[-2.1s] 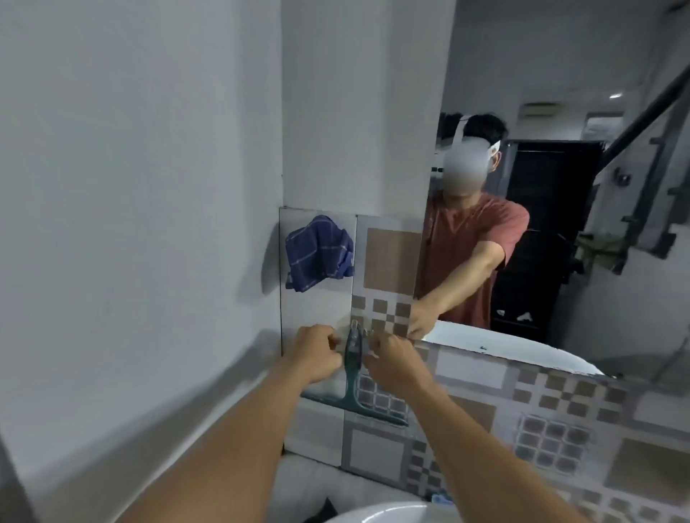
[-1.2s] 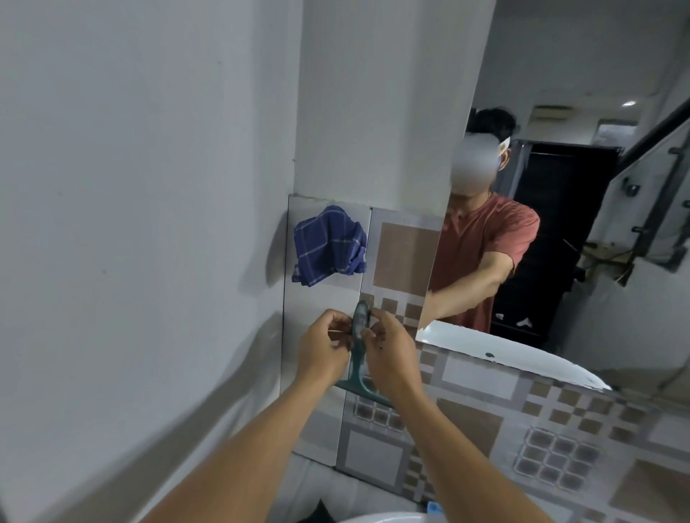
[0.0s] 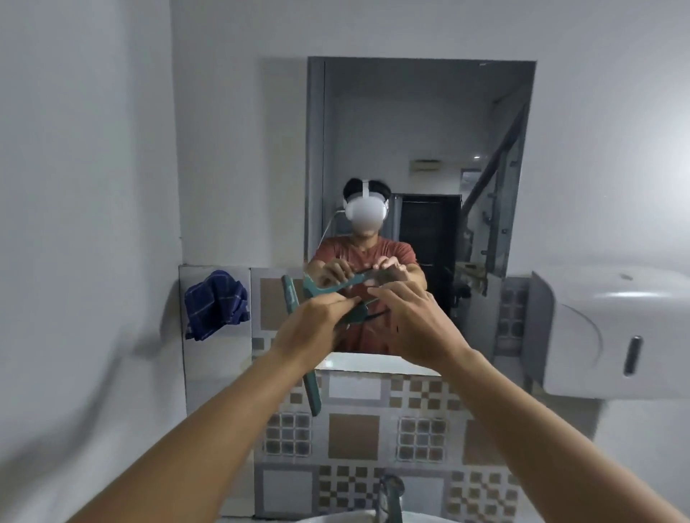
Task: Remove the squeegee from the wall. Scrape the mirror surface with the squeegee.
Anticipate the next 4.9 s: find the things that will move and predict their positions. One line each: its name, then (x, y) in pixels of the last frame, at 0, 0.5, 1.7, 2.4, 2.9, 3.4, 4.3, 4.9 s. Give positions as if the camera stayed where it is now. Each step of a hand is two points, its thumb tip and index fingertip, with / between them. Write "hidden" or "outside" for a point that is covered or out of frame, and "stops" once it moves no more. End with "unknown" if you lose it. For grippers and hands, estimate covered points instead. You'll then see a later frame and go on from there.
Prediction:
teal squeegee: (350, 314) (372, 242) (333, 139) (369, 124) (423, 120) (472, 122) (484, 126) (488, 147)
left hand: (347, 318)/(360, 298) (363, 254)/(370, 244) (352, 264)/(349, 228) (353, 266)/(350, 229) (355, 270)/(351, 230) (353, 274)/(349, 233) stops
right hand: (377, 321)/(373, 289) (388, 261)/(392, 234) (367, 145)/(351, 127) (407, 135)/(393, 112) (462, 142)/(451, 123) (509, 146)/(500, 125) (518, 164)/(512, 137) (498, 190)/(504, 165)

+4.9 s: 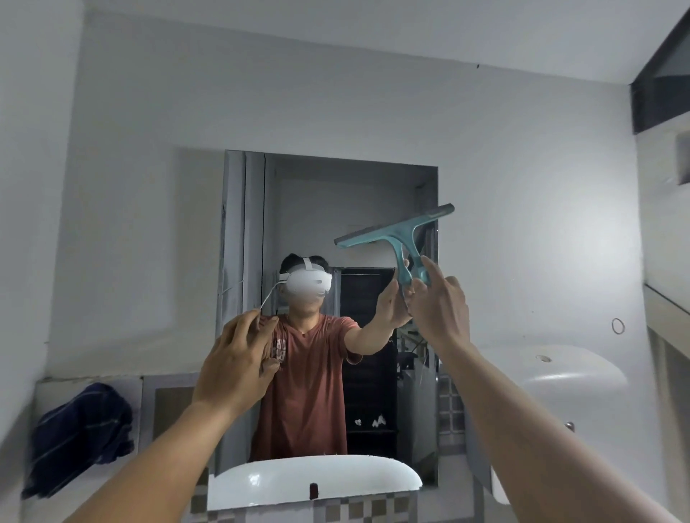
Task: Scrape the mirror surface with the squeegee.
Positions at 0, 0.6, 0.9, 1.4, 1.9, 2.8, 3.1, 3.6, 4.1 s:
teal squeegee: (405, 236) (395, 261) (382, 276) (344, 293) (300, 300) (272, 298) (286, 297) (312, 295) (327, 294)
left hand: (273, 372)/(270, 325) (265, 387)/(261, 341) (254, 397)/(261, 349) (251, 406)/(253, 355) (246, 422)/(246, 363) (241, 426)/(243, 373) (242, 425)/(244, 374) (240, 428)/(243, 375) (236, 434)/(244, 377)
right hand: (420, 276)/(423, 252) (388, 303)/(403, 269) (365, 317)/(391, 286) (307, 321)/(342, 304) (262, 340)/(302, 313) (267, 351)/(286, 307) (296, 349)/(298, 308) (352, 322)/(337, 288) (372, 313)/(349, 281)

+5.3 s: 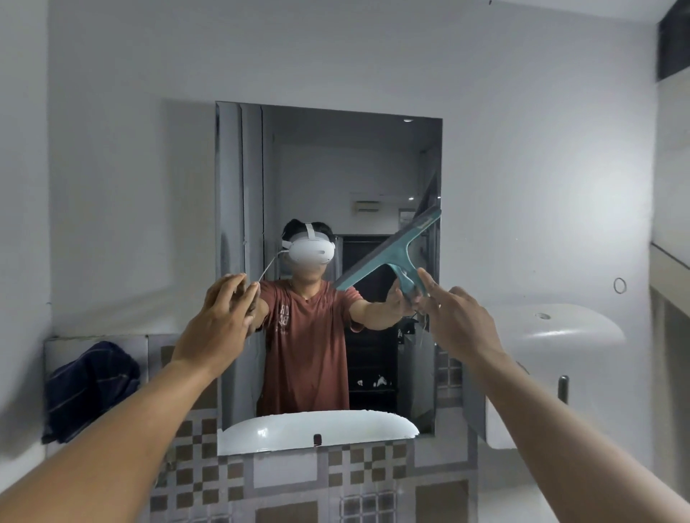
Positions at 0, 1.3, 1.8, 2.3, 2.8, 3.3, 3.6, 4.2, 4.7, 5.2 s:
teal squeegee: (401, 261) (358, 324) (316, 352) (288, 361) (304, 363) (360, 350) (372, 351) (399, 371) (394, 401) (391, 406)
left hand: (246, 318)/(249, 285) (239, 295)/(247, 272) (233, 290)/(243, 269) (233, 292)/(243, 270) (236, 297)/(242, 270) (269, 327)/(271, 286) (266, 331)/(270, 288) (266, 331)/(270, 288) (259, 333)/(267, 291) (258, 332)/(265, 291)
right hand: (427, 293)/(421, 263) (329, 353)/(363, 330) (280, 391)/(319, 357) (276, 413)/(300, 369) (345, 395)/(323, 357) (410, 375)/(382, 339) (414, 384)/(397, 345) (419, 418)/(419, 375) (394, 457)/(406, 413) (387, 462)/(400, 414)

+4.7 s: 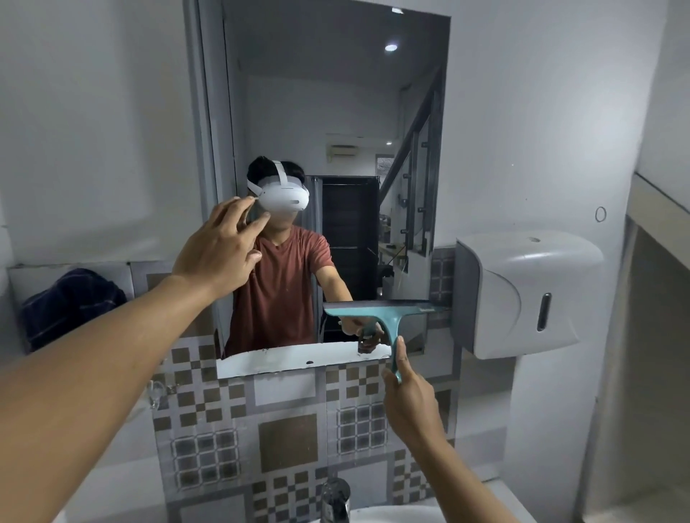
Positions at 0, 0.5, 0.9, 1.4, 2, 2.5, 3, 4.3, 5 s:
teal squeegee: (390, 321) (388, 326) (370, 343) (350, 357) (309, 359) (273, 360) (273, 378) (279, 411) (306, 397)
left hand: (253, 258)/(259, 214) (252, 258)/(257, 214) (252, 257)/(255, 213) (253, 258)/(255, 213) (252, 254)/(256, 209) (253, 255)/(256, 209) (254, 254)/(255, 211) (255, 267)/(256, 226) (326, 392)/(340, 371)
right hand: (391, 370)/(403, 332) (385, 374)/(397, 332) (352, 387)/(374, 349) (318, 380)/(350, 357) (263, 388)/(304, 364) (231, 412)/(269, 372) (267, 442)/(284, 388) (281, 470)/(286, 416) (342, 420)/(339, 387)

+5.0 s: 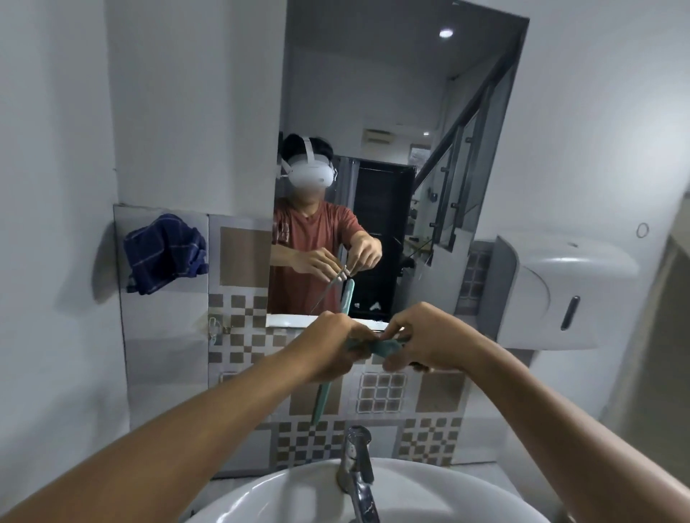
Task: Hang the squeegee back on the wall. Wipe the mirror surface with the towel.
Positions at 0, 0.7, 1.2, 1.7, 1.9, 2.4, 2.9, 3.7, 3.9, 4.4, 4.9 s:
teal squeegee: (356, 347) (304, 387) (223, 403) (200, 410) (194, 405) (200, 380) (202, 383) (207, 377) stops
blue checked towel: (164, 252) (164, 252) (164, 252) (164, 252) (164, 252) (164, 252) (164, 252) (164, 252) (164, 252) (177, 244) (178, 257)
left hand: (369, 348)/(382, 334) (318, 352)/(325, 336) (234, 346)/(243, 304) (207, 362)/(215, 324) (198, 365)/(206, 328) (204, 351)/(210, 317) (201, 371)/(207, 332) (200, 361)/(202, 323) (187, 325)/(187, 303) (159, 236)/(164, 214) (155, 228)/(160, 223)
right hand: (384, 371)/(381, 346) (337, 306)/(343, 274) (255, 320)/(256, 300) (230, 354)/(224, 316) (221, 358)/(219, 319) (222, 343)/(221, 305) (221, 366)/(219, 323) (227, 356)/(228, 320) (219, 314)/(221, 292) (176, 234)/(183, 226) (189, 232)/(185, 225)

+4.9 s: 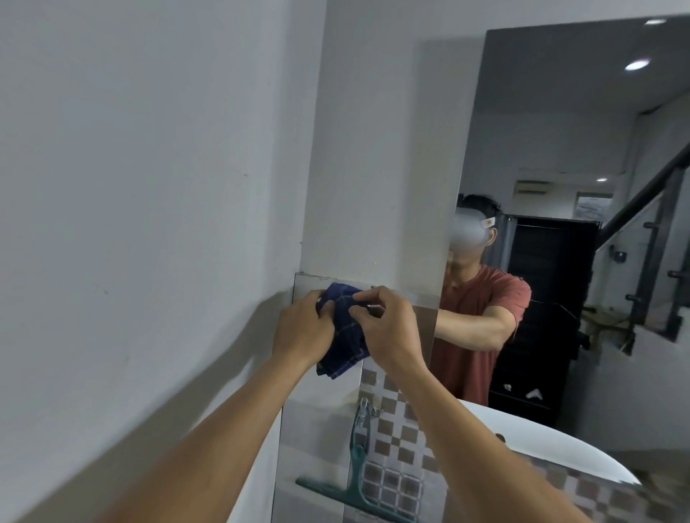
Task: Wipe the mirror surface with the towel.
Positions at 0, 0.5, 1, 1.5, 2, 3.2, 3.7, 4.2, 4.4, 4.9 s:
blue checked towel: (342, 329) (393, 339) (524, 329) (592, 236) (586, 97) (563, 81) (687, 79) outside outside outside
left hand: (326, 298)/(330, 292) (393, 304)/(383, 296) (533, 283)/(532, 282) (651, 171)/(640, 208) (551, 269)/(544, 199) (545, 293)/(549, 216) (533, 303)/(536, 222) (531, 303)/(537, 223) (529, 304)/(537, 222) (535, 299)/(531, 233)
right hand: (356, 306)/(354, 298) (418, 319)/(428, 293) (586, 282)/(610, 280) (622, 224)/outside (599, 99)/(647, 32) (544, 81)/(559, 38) (667, 69)/outside outside outside outside

